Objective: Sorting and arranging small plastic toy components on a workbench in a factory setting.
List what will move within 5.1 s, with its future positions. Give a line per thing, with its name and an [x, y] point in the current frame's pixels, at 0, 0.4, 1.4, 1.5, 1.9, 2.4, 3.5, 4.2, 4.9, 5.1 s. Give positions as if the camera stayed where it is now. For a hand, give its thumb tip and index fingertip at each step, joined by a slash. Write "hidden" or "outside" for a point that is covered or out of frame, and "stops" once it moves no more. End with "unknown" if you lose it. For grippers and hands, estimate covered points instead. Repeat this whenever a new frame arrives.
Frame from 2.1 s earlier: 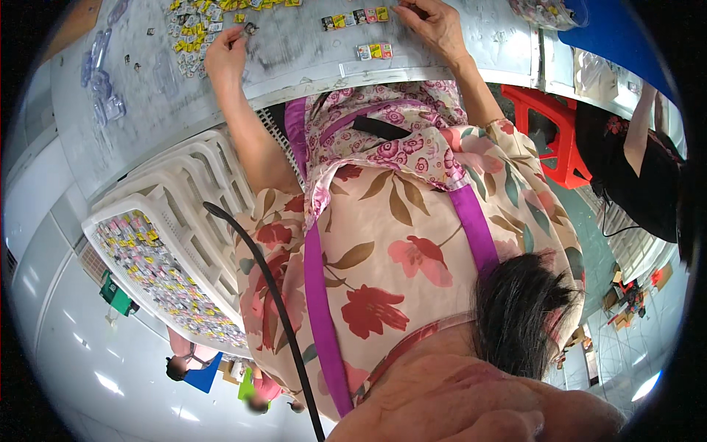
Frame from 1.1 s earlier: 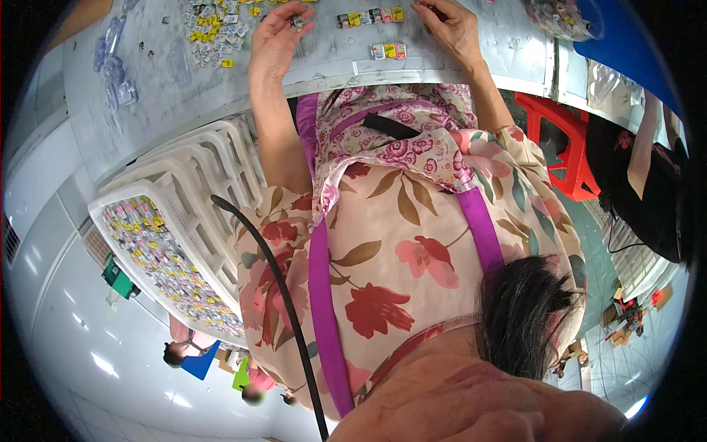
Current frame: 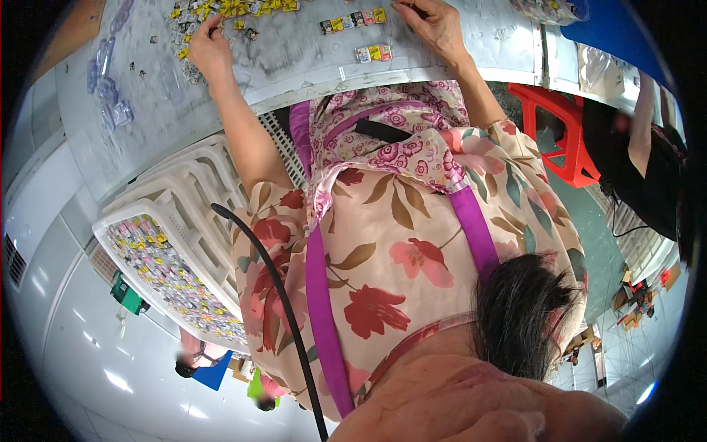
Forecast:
long row of multicolored toy pieces: [352, 21] [352, 21] [352, 21] [352, 21] [352, 21] [348, 23] [352, 25] [372, 66] stops
left hand: [217, 31]/[219, 17] [235, 21]/[234, 13] outside outside outside [321, 34]/[314, 20] [339, 37]/[332, 24] [354, 76]/[351, 61] stops
right hand: [401, 7]/outside [401, 8]/[399, 1] [401, 11]/[396, 1] [398, 10]/outside [399, 11]/outside [380, 26]/[377, 7] [374, 28]/[372, 16] [395, 70]/[388, 51] [399, 76]/[390, 55] [398, 76]/[391, 57]

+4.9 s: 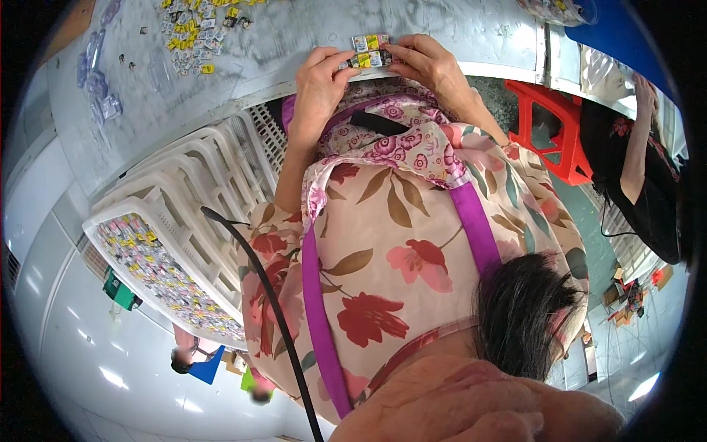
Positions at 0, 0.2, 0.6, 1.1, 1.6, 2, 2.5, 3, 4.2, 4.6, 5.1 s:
long row of multicolored toy pieces: [372, 60] [371, 59] [371, 56] [373, 57] [377, 55] [377, 54] [378, 54] [376, 54] [140, 217] [129, 234] [124, 243]
clear blister tray with three toy pieces: [370, 43] [370, 43] [370, 43] [370, 43] [370, 43] [370, 43] [370, 43] [369, 41] [128, 260] [122, 249] [120, 244]
left hand: [353, 70]/[351, 53] [352, 70]/[351, 53] [350, 66]/[346, 54] [351, 66]/[343, 53] [370, 64]/[369, 54] [350, 61]/[350, 52] [343, 57]/[340, 48] [339, 54]/[331, 37] [150, 266]/[135, 247] [129, 318]/[122, 313] [118, 253]/[118, 253]
right hand: [396, 68]/[388, 46] [395, 68]/[388, 48] [394, 65]/[391, 47] [399, 70]/[399, 44] [402, 79]/[391, 53] [407, 80]/[402, 48] [406, 80]/[405, 43] [397, 70]/[398, 31] [307, 27]/outside [341, 13]/outside [347, 12]/[339, 1]

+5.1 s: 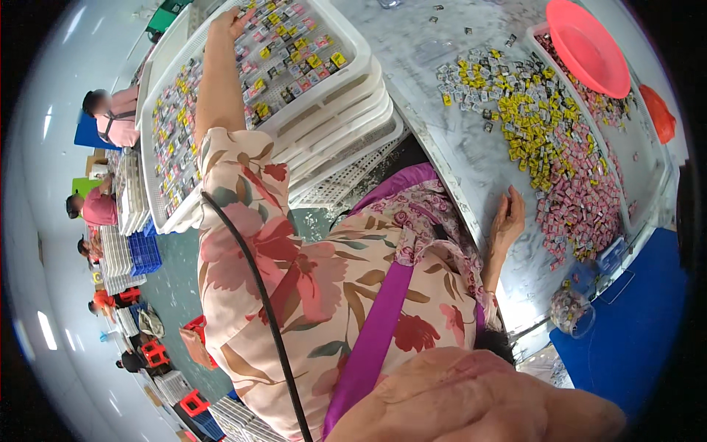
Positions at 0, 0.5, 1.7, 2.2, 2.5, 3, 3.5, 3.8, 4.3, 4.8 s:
clear plastic blister tray: hidden hidden hidden [432, 42] [424, 34] [481, 137] [500, 215] stops
black toy piece: [488, 126] [488, 126] [488, 126] [488, 126] [488, 126] [488, 126] [488, 126] [487, 119] [506, 151] [509, 160]
left hand: [235, 7]/[234, 7] [256, 4]/[250, 8] outside [422, 52]/[417, 46] [409, 38]/[400, 36] [468, 127]/[470, 126] [481, 156]/[484, 146] [489, 128]/[485, 109] [509, 157]/[506, 146] [510, 170]/[510, 155]
right hand: [507, 197]/[513, 189] [507, 202]/[512, 194] [505, 198]/[508, 189] [501, 197]/[504, 188] [496, 191]/[500, 182] [505, 196]/[508, 187] [513, 219]/[517, 212] [510, 218]/[514, 211] [517, 168]/[523, 162] [530, 188]/[538, 183]

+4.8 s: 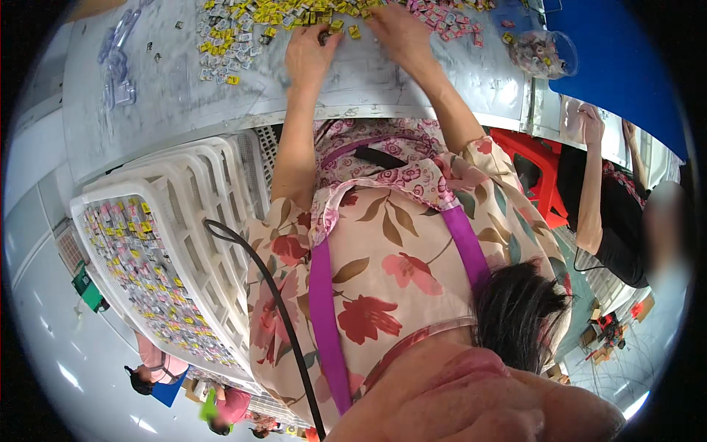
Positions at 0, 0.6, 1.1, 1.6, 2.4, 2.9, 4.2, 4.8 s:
black toy piece: [324, 35] [336, 31] [333, 48] [342, 67] [354, 65] [354, 66] [358, 81] [358, 81]
yellow toy piece: [337, 24] [337, 24] [344, 44] [354, 65] [363, 62] [364, 65] [369, 80] [369, 80]
pink toy piece: hidden hidden [382, 38] [364, 63] [370, 60] [373, 63] [379, 79] [379, 79]
left hand: [340, 35]/[324, 27] [346, 35]/[336, 24] [344, 53]/[339, 37] [348, 70]/[346, 55] [346, 69]/[343, 58] [357, 72]/[349, 52] [250, 42]/[244, 34] [293, 47]/[287, 36]
right hand: [371, 22]/[371, 10] outside [386, 35]/[381, 25] [363, 65]/[357, 54] [374, 62]/[370, 51] [375, 66]/[374, 52] [403, 60]/[401, 49] [404, 60]/[402, 49]

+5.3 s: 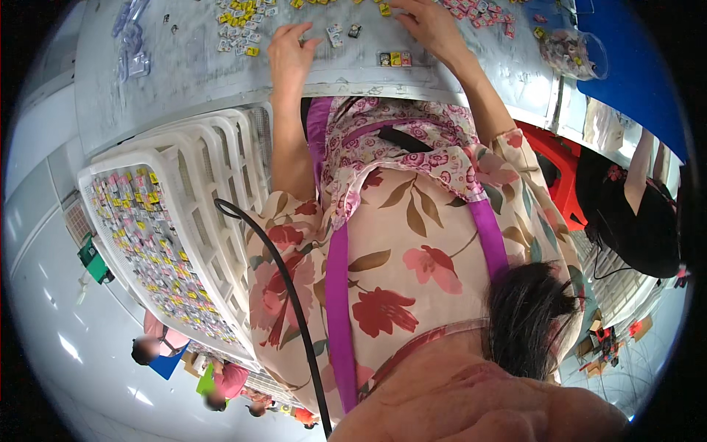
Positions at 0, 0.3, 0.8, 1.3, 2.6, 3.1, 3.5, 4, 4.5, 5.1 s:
black toy piece: [355, 31] [355, 31] [365, 33] [387, 36] [383, 31] [386, 34] [386, 34] [391, 35] [379, 35] [381, 35]
gray toy piece: [335, 30] [340, 34] [353, 30] [356, 32] [392, 32] [396, 34] [396, 34] [397, 34] [385, 33] [387, 34]
yellow toy piece: [384, 10] [390, 25] [399, 26] [408, 27] [402, 34] [407, 36] [407, 36] [405, 35] [392, 34] [396, 34]
left hand: [321, 36]/[314, 22] [341, 45]/[334, 28] [358, 42]/[350, 24] [369, 31]/[358, 19] [392, 39]/[387, 23] [366, 27]/[360, 11] [360, 31]/[353, 14] [402, 42]/[400, 27] [394, 40]/[393, 25] [397, 39]/[394, 25]
right hand: [403, 15]/[397, 3] [398, 27]/[395, 21] [375, 36]/[371, 23] [405, 37]/[397, 17] [408, 40]/[404, 29] [437, 31]/[439, 19] [422, 40]/[426, 28] [425, 44]/[421, 30] [469, 54]/[472, 53] [449, 21]/[453, 11]

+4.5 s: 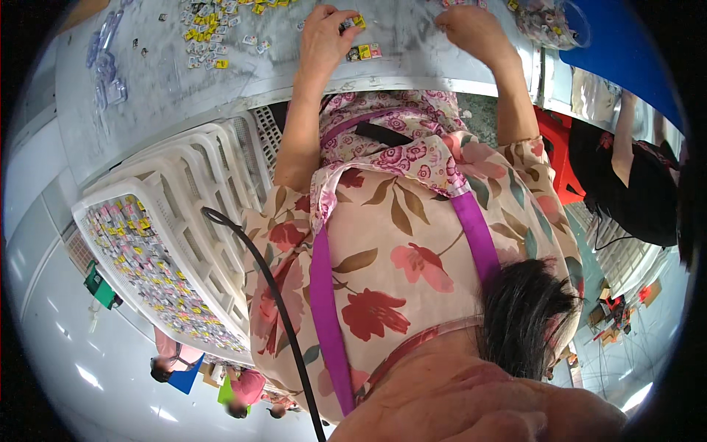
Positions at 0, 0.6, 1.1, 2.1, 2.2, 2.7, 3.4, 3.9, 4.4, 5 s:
gray toy piece: [351, 22] [353, 22] [359, 20] [363, 22] [363, 22] [363, 22] [365, 16] [360, 19] stops
yellow toy piece: [359, 22] [362, 21] [370, 19] [374, 21] [374, 21] [374, 21] [378, 16] [372, 17] stops
pink toy piece: hidden [435, 6] [379, 17] [377, 21] [378, 21] [377, 19] [389, 14] [383, 17] stops
gray toy piece: hidden hidden hidden [251, 37] [252, 35] [323, 24] [342, 18] [337, 23] stops
left hand: [363, 27]/[361, 12] [366, 26]/[361, 12] [370, 28]/[366, 11] [260, 37]/[247, 30] [263, 36]/[251, 30] [339, 29]/[332, 14] [346, 32]/[341, 15] [226, 2]/outside outside outside
right hand: [444, 33]/[447, 32] [417, 1]/outside [389, 25]/[393, 15] [401, 28]/[397, 11] [402, 28]/[397, 12] [399, 28]/[395, 14] [400, 26]/[395, 12] [403, 27]/[397, 17] [553, 65]/[557, 31] [604, 333]/[600, 349]

